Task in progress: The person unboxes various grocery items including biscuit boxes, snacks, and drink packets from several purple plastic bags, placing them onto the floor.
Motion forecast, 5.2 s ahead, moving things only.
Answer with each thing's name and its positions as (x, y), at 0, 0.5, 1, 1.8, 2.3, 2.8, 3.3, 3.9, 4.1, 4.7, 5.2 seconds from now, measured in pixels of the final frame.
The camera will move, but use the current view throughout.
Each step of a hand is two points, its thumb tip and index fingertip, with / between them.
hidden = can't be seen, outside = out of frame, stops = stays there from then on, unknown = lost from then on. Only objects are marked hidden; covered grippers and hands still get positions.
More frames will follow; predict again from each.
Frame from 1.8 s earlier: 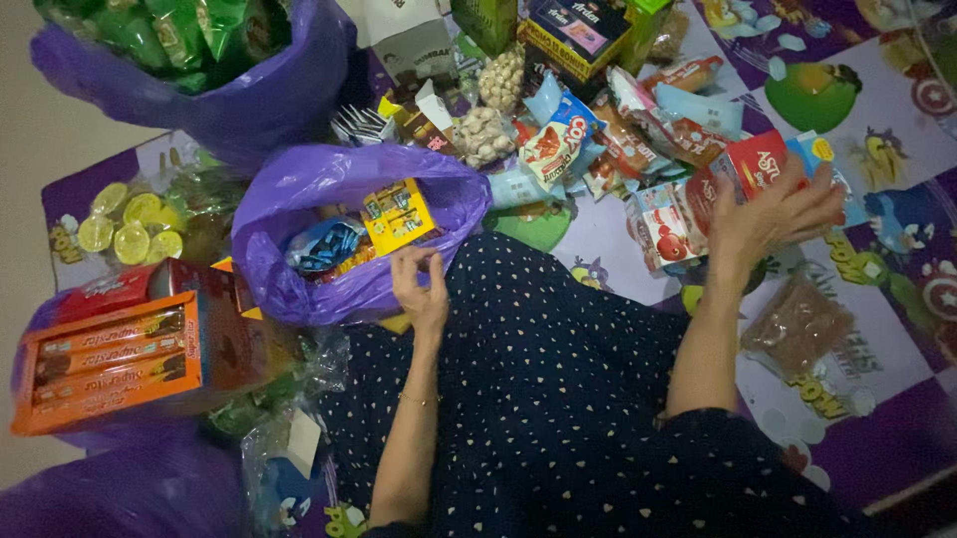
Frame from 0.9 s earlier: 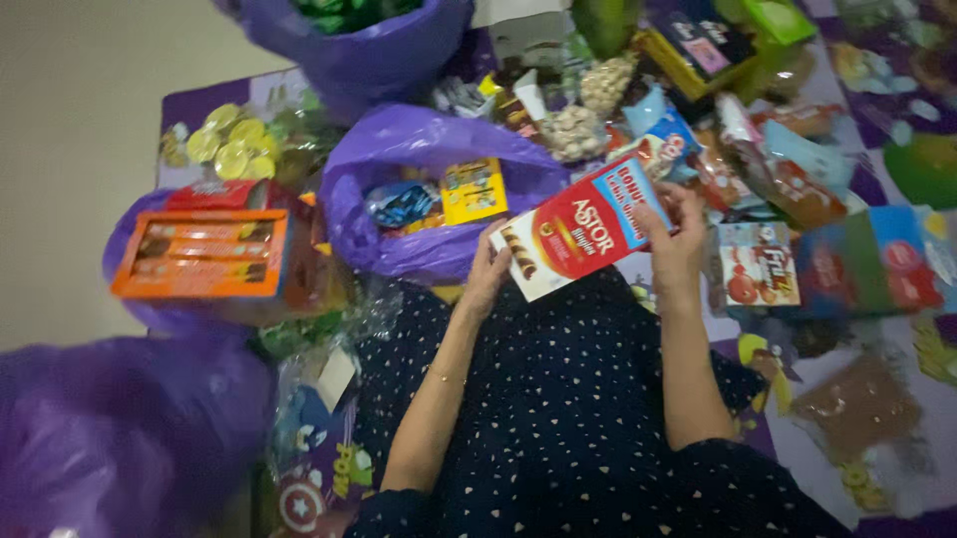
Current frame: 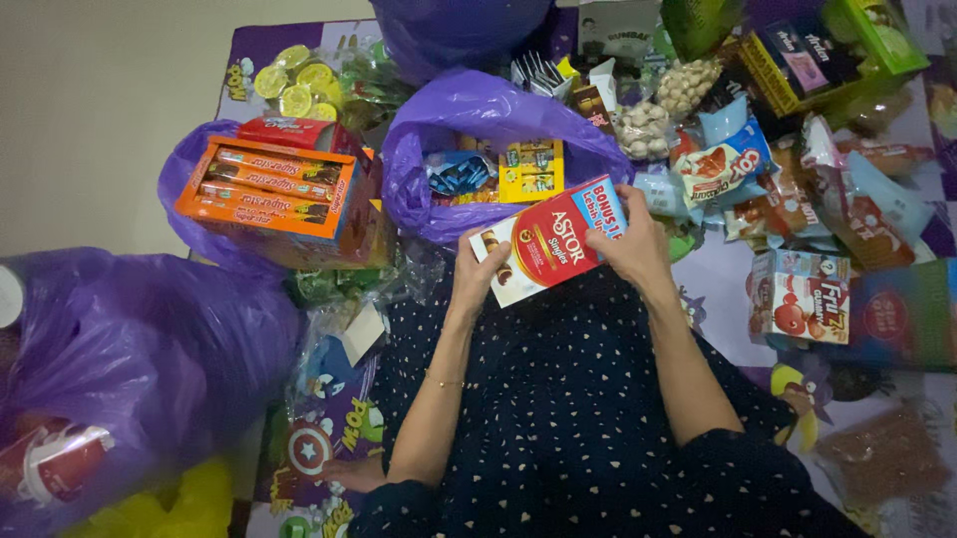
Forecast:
red Astor wafer box: (550, 241) (544, 244) (518, 247) (463, 261) (462, 260) (458, 252) (463, 251) (461, 255) (453, 257) (443, 271) (443, 276)
left hand: (504, 244)/(489, 231) (502, 247)/(482, 230) (479, 280)/(463, 245) (476, 289)/(426, 243) (473, 286)/(427, 241) (467, 271)/(423, 236) (473, 276)/(431, 235) (465, 276)/(429, 239) (457, 273)/(421, 235) (431, 262)/(426, 246) (422, 261)/(435, 259)
right hand: (589, 234)/(619, 187) (584, 233)/(611, 190) (557, 248)/(580, 198) (490, 263)/(491, 216) (491, 264)/(488, 212) (479, 254)/(473, 214) (486, 246)/(470, 214) (505, 232)/(482, 203) (486, 229)/(477, 194) (471, 231)/(475, 192) (474, 192)/(477, 176)

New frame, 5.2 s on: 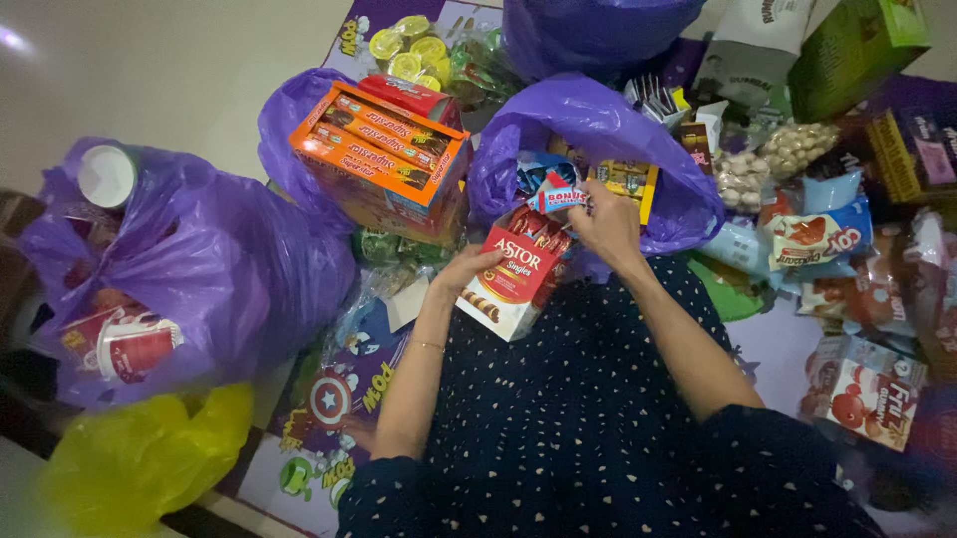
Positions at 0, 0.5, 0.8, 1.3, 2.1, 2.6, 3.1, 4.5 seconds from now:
red Astor wafer box: (514, 275) (516, 269) (515, 271) (532, 283) (538, 283) (535, 285) (532, 284) (533, 252)
left hand: (497, 255)/(508, 256) (487, 275)/(503, 247) (491, 282)/(504, 242) (514, 290)/(513, 240) (523, 294)/(518, 246) (520, 294)/(514, 247) (517, 294)/(507, 248) (476, 266)/(492, 237)
right hand: (575, 205)/(582, 190) (593, 182)/(585, 180) (595, 181)/(595, 177) (561, 211)/(563, 199) (576, 223)/(575, 217) (573, 226)/(581, 215) (566, 215)/(568, 221) (419, 250)/(418, 226)

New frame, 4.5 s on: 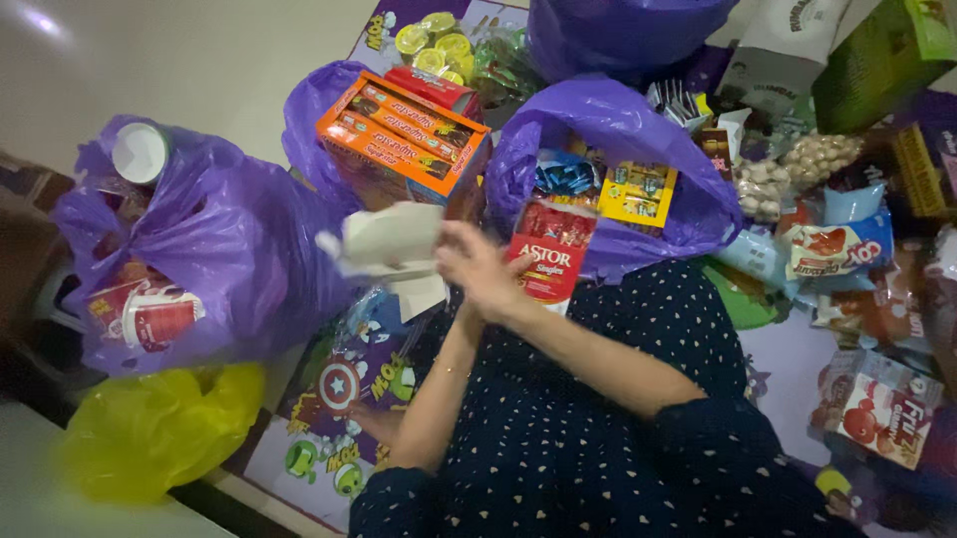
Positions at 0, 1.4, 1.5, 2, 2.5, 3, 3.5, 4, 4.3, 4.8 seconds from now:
red Astor wafer box: (547, 257) (546, 263) (545, 262) (532, 270) (484, 289) (398, 286) (401, 282) (389, 272) (385, 262) (406, 275)
cardboard lid piece of Astor box: (386, 242) (383, 303) (383, 303) (383, 303) (383, 303) hidden hidden hidden hidden hidden
left hand: (490, 270)/(507, 241) (526, 279)/(514, 240) (523, 277)/(516, 241) (510, 275)/(509, 247) (465, 317)/(450, 268) (393, 308)/(358, 268) (408, 302)/(390, 283) (395, 292)/(341, 267) (409, 276)/(377, 270) (599, 281)/(588, 262)
right hand: (435, 250)/(436, 227) (613, 194)/(616, 184) (610, 203)/(610, 205) (607, 212)/(597, 216) (541, 233)/(538, 234) (413, 244)/(417, 244) (405, 245)/(408, 239) (418, 249)/(422, 238) (486, 248)/(484, 245) (711, 279)/(700, 277)

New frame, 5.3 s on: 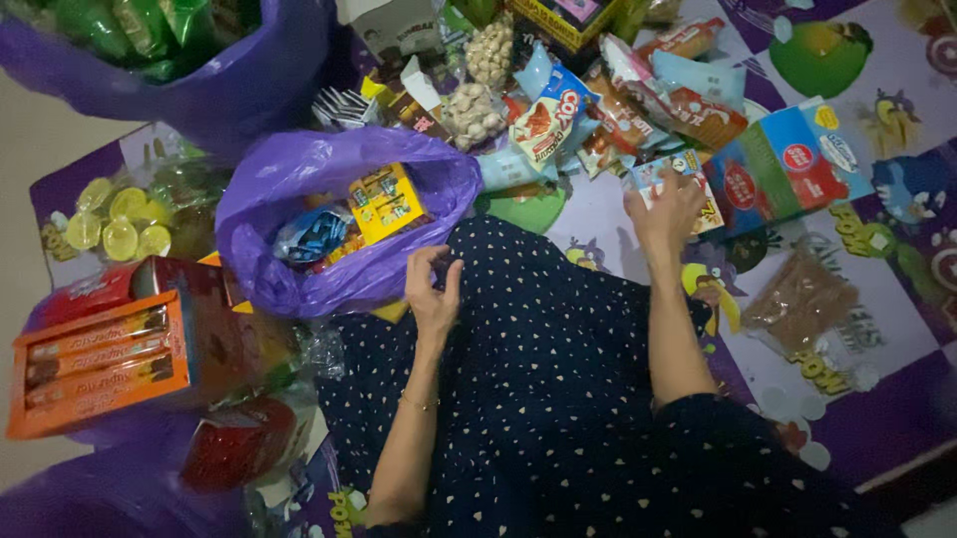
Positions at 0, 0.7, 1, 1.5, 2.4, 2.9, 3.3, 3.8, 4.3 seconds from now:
Fruz gummy box: (671, 194) (643, 201) (529, 190) (420, 224) (372, 225) (363, 230) (364, 233) (355, 239) (354, 241)
left hand: (457, 263)/(445, 251) (471, 267)/(454, 250) (460, 256)/(421, 228) (412, 265)/(375, 231) (364, 263)/(324, 242) (370, 265)/(333, 245) (375, 266)/(329, 246) (364, 276)/(317, 253) (357, 277)/(310, 258)
right hand: (631, 193)/(658, 173) (613, 220)/(665, 177) (526, 239)/(549, 169) (449, 247)/(438, 201) (408, 284)/(386, 271) (388, 286)/(389, 277) (378, 289)/(390, 279) (369, 303)/(377, 287) (372, 299)/(375, 283)

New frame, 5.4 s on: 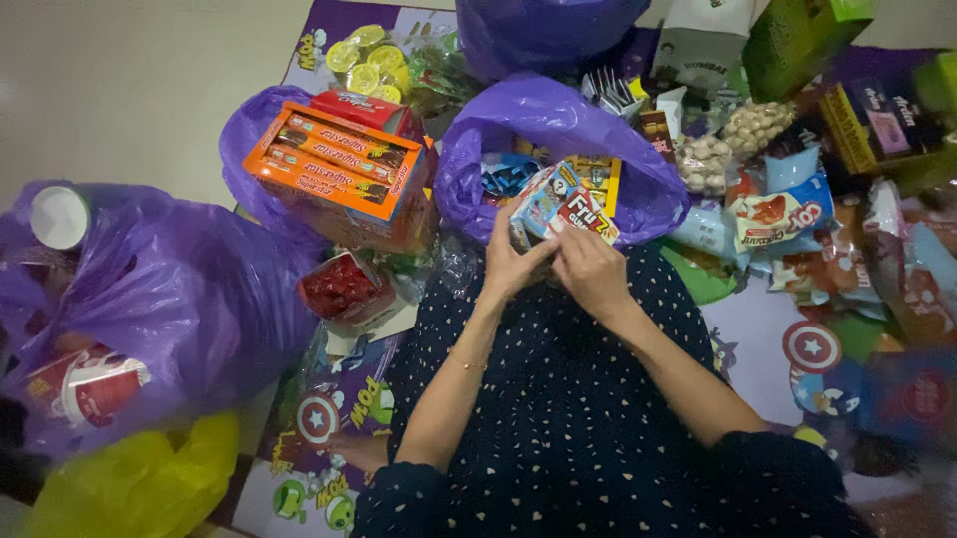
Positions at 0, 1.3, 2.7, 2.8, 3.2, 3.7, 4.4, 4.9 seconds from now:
Fruz gummy box: (564, 214) (574, 242) (576, 260) (573, 261) (564, 267) (550, 265) (553, 266) (529, 240)
left hand: (556, 243)/(520, 199) (553, 247)/(539, 192) (528, 242)/(536, 223) (527, 234)/(535, 222) (522, 246)/(531, 226) (506, 235)/(526, 228) (510, 248)/(523, 235) (473, 217)/(494, 210)
right hand: (559, 254)/(561, 234) (608, 238)/(598, 228) (629, 224)/(611, 164) (611, 273)/(588, 198) (607, 237)/(596, 233) (583, 275)/(562, 233) (581, 228)/(579, 209) (562, 223)/(569, 185)

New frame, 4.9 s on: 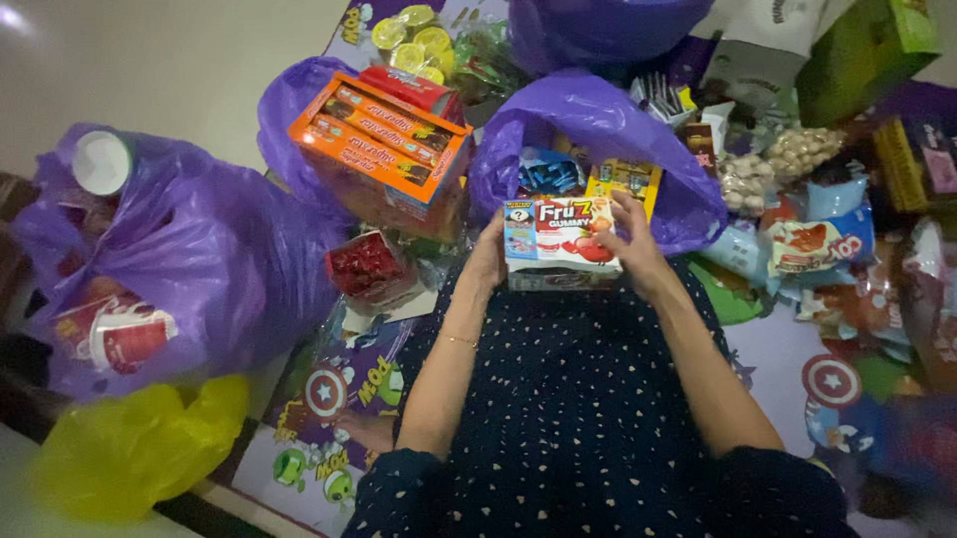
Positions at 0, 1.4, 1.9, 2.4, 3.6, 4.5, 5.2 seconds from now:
Fruz gummy box: (561, 242) (477, 39) (472, 85) stops
purple plastic bag with yellow boxes and blue packets: (595, 160) (595, 160) (595, 160) (607, 168) (620, 214) (595, 216) (644, 191)
left hand: (507, 211)/(528, 207) (525, 215)/(498, 202) (525, 217)/(498, 203) (533, 211)/(492, 203) (535, 221)/(510, 209) (533, 178)/(518, 169) (544, 159)/(525, 141)
right hand: (599, 230)/(611, 192) (494, 42)/(526, 45) (490, 68)/(496, 70) (527, 181)/(541, 168) (658, 300)/(639, 277) (647, 206)/(675, 193) (701, 151)/(748, 109)

